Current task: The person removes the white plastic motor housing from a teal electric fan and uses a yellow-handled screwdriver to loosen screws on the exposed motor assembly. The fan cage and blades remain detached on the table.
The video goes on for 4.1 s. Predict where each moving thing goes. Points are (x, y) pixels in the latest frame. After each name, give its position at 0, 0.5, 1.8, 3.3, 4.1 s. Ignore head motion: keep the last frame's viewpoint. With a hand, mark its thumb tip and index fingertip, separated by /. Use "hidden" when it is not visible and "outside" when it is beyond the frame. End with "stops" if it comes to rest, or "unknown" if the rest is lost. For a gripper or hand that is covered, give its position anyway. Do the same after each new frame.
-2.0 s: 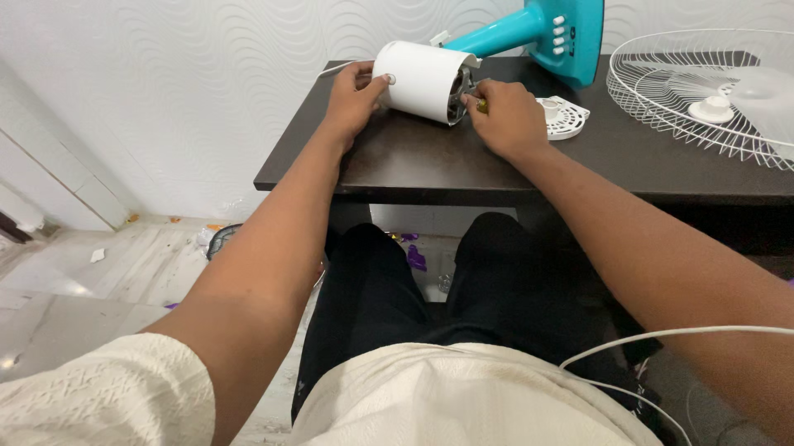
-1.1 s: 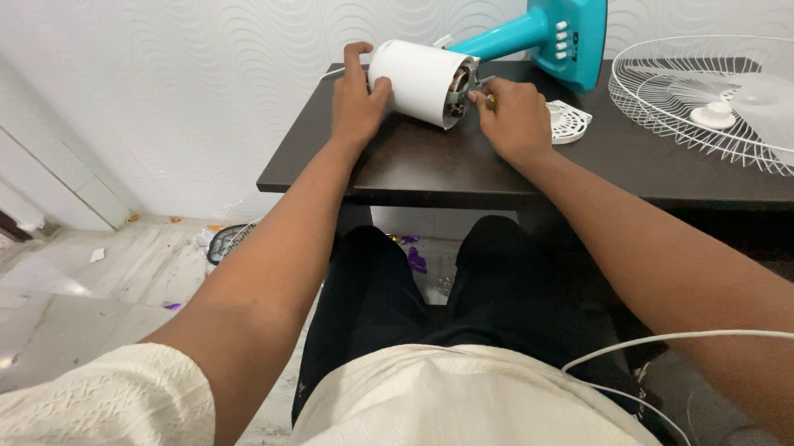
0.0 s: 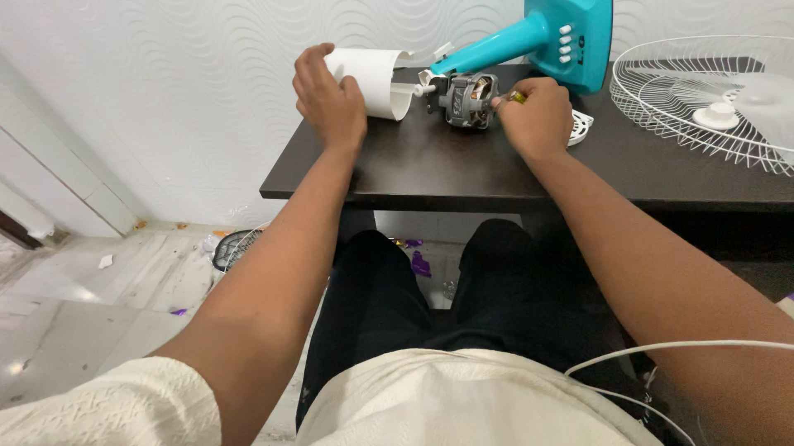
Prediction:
left hand: (345, 85)/(329, 49) (398, 86)/(393, 58) (434, 96)/(436, 80) (425, 49)/(427, 72) (469, 131)/(443, 105)
right hand: (493, 101)/(509, 99) (501, 99)/(512, 95) (509, 90)/(514, 91) (490, 85)/(504, 64) (483, 88)/(487, 75)

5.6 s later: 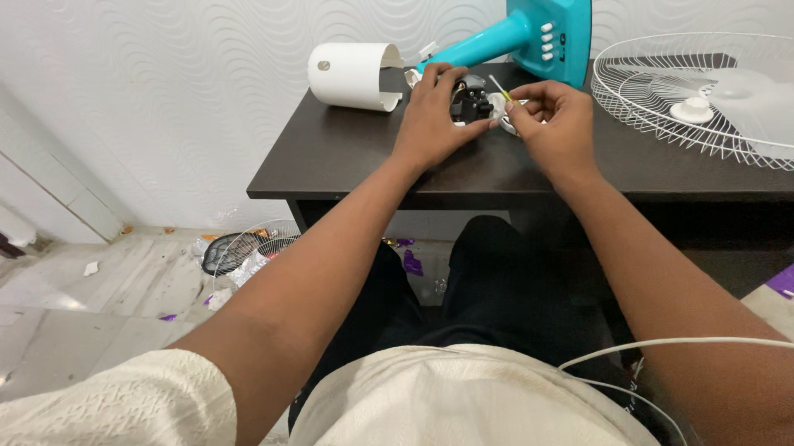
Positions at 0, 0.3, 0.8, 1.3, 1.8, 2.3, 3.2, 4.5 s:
right hand: (508, 104)/(512, 96) (513, 101)/(512, 99) (513, 88)/(520, 98) (498, 102)/(509, 98) (493, 111)/(505, 102) (505, 92)/(522, 115) (491, 108)/(509, 104) (497, 103)/(507, 103)

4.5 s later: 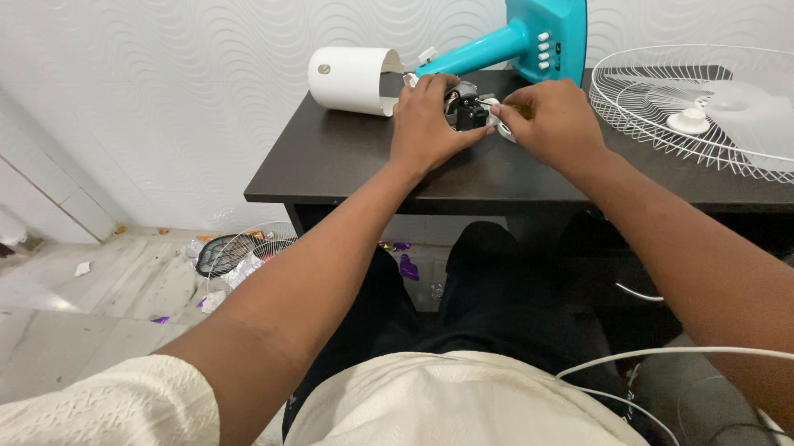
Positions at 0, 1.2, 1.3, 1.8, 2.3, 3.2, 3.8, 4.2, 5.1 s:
yellow-handled screwdriver: (509, 108) (510, 117) (509, 116) (505, 113) (501, 116) (488, 105) (492, 105) (490, 101) (504, 122)
left hand: (489, 132)/(453, 81) (483, 133)/(451, 82) (484, 133)/(450, 82) (481, 130)/(444, 76) (475, 131)/(446, 81) (476, 129)/(445, 83) (475, 129)/(446, 81) (474, 130)/(446, 80) (465, 134)/(452, 78)
right hand: (496, 111)/(505, 111) (509, 106)/(493, 122) (511, 106)/(493, 125) (500, 99)/(485, 119) (497, 100)/(488, 127) (486, 104)/(492, 124) (495, 116)/(508, 119) (497, 96)/(503, 104) (492, 125)/(489, 117)

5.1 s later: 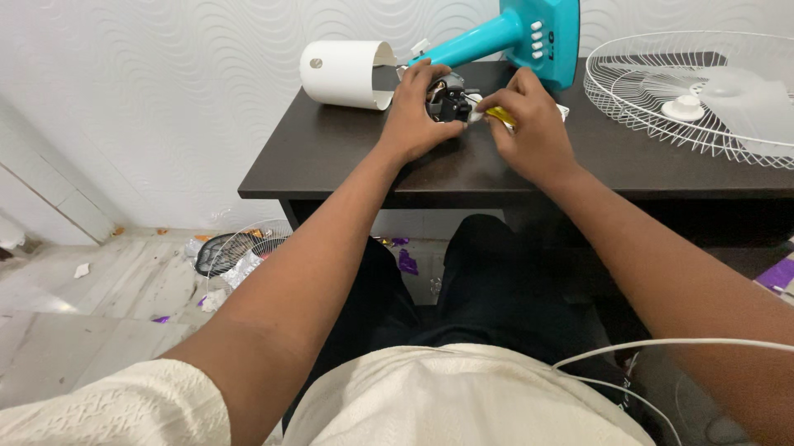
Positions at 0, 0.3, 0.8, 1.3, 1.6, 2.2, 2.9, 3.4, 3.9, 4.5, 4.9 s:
metal fan motor assembly: (449, 99) (449, 101) (447, 98) (437, 86) (437, 97) stops
left hand: (459, 127)/(445, 70) (458, 129)/(445, 71) (457, 127)/(443, 70) (476, 85)/(475, 104) (479, 100)/(479, 121) (488, 93)/(490, 114) (494, 98)/(498, 111) (494, 98)/(499, 113) (491, 106)/(500, 112) (496, 103)/(501, 113) (499, 99)/(499, 110)
right hand: (486, 117)/(483, 108) (482, 105)/(488, 102) (484, 115)/(487, 103) (491, 117)/(492, 100) (497, 117)/(495, 87) (500, 114)/(494, 87) (506, 104)/(515, 106) (503, 105)/(510, 106) (517, 96)/(521, 105) (516, 97)/(521, 103) (505, 118)/(508, 105)

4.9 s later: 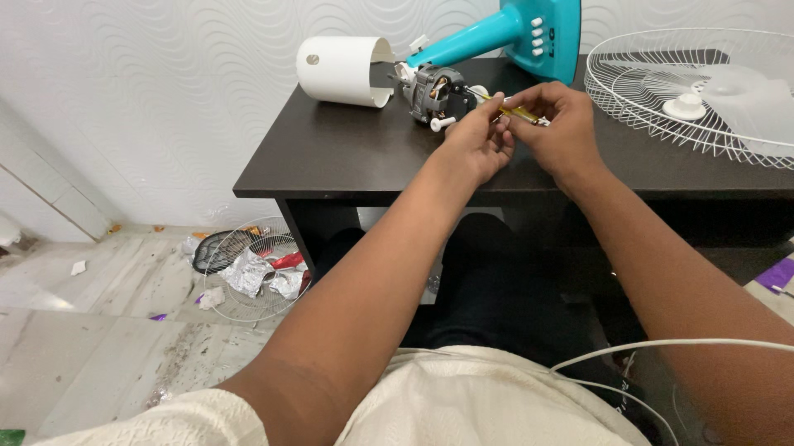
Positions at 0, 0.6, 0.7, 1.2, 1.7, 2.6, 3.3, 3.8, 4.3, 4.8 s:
yellow-handled screwdriver: (509, 109) (494, 108) (501, 110) (498, 98) (491, 105) (496, 108) (496, 107) (497, 109) stops
left hand: (499, 96)/(499, 107) (488, 97)/(491, 110) (495, 92)/(491, 109) (467, 90)/(496, 106) (468, 90)/(491, 106) (494, 91)/(492, 110) (481, 101)/(490, 109) (490, 97)/(492, 106) stops
right hand: (506, 115)/(509, 103) (501, 115)/(507, 108) (501, 118)/(506, 104) (515, 98)/(517, 105) (505, 102)/(511, 110) (504, 102)/(508, 106) (511, 97)/(512, 101) (505, 102)/(509, 100) (511, 98)/(514, 101) (514, 93)/(521, 101)

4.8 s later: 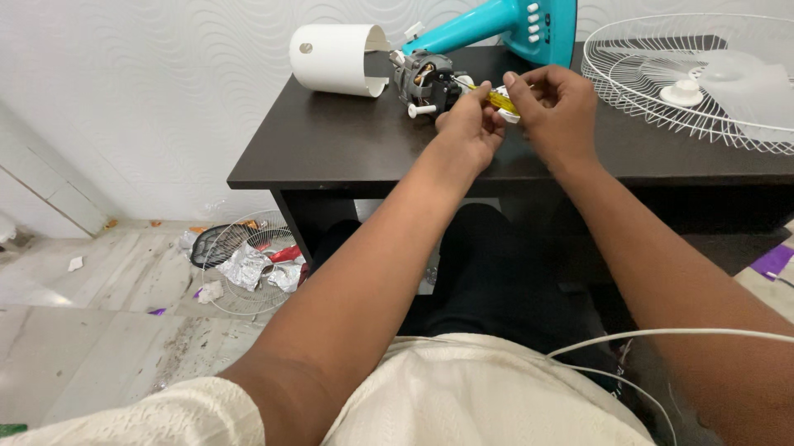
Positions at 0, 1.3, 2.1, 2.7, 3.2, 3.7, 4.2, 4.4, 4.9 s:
right hand: (510, 81)/(517, 90) (506, 101)/(506, 84) (513, 96)/(516, 91) (514, 95)/(514, 94) (506, 103)/(507, 85) stops

